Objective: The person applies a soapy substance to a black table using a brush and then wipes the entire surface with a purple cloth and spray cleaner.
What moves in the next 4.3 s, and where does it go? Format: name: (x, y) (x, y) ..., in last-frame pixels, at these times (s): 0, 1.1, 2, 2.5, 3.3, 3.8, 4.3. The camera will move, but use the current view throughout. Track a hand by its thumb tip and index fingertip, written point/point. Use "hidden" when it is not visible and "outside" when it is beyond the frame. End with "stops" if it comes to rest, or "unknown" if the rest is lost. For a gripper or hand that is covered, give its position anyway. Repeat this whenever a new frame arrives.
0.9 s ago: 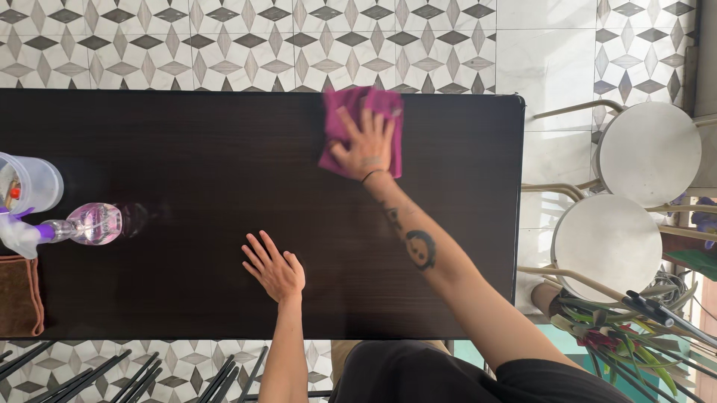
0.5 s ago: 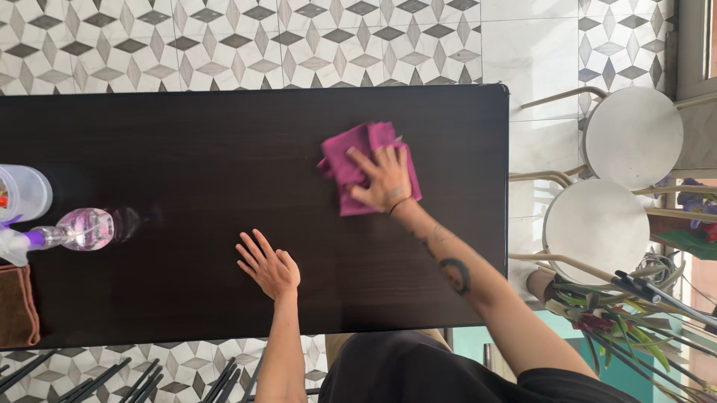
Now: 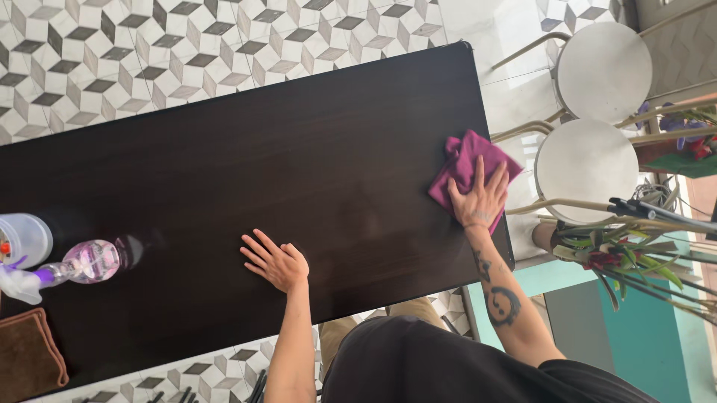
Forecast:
purple cloth: (474, 175) (263, 325) (408, 280) (217, 328) (145, 343) (97, 262) (51, 159)
clear spray bottle with purple nozzle: (65, 271) (65, 271) (65, 271) (65, 271) (75, 270) (89, 392) outside
left hand: (282, 246)/(252, 230) (214, 377)/(201, 360) (204, 386)/(195, 367) (150, 397)/(151, 375) (50, 293)/(3, 276) outside outside/(14, 400)
right hand: (449, 182)/(481, 156) (250, 342)/(242, 318) (375, 280)/(400, 254) (206, 355)/(190, 328) (132, 370)/(125, 335) (85, 287)/(71, 249) (45, 181)/(22, 149)

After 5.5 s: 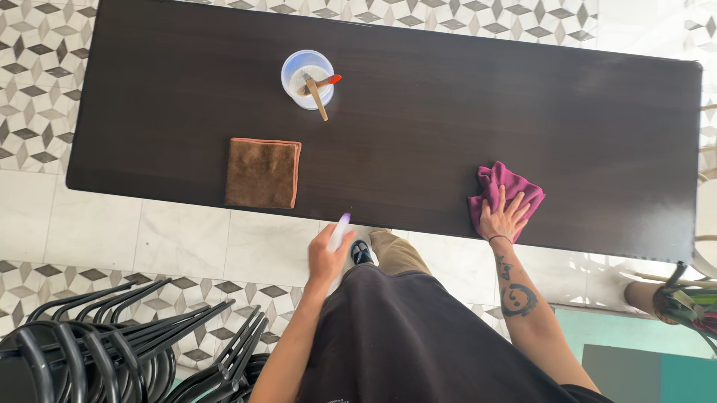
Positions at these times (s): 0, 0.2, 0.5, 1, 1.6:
purple cloth: (506, 199) (507, 203) (507, 206) (541, 208) (595, 203)
clear spray bottle with purple nozzle: (338, 237) (324, 255) (360, 206) (396, 220) (469, 222)
left hand: (352, 232)/(344, 231) (340, 250)/(330, 253) (378, 201)/(366, 203) (426, 212)/(414, 208) (514, 204)/(500, 195)
right hand: (484, 201)/(504, 185) (485, 201)/(506, 186) (484, 203)/(506, 188) (518, 206)/(537, 189) (572, 200)/(590, 184)

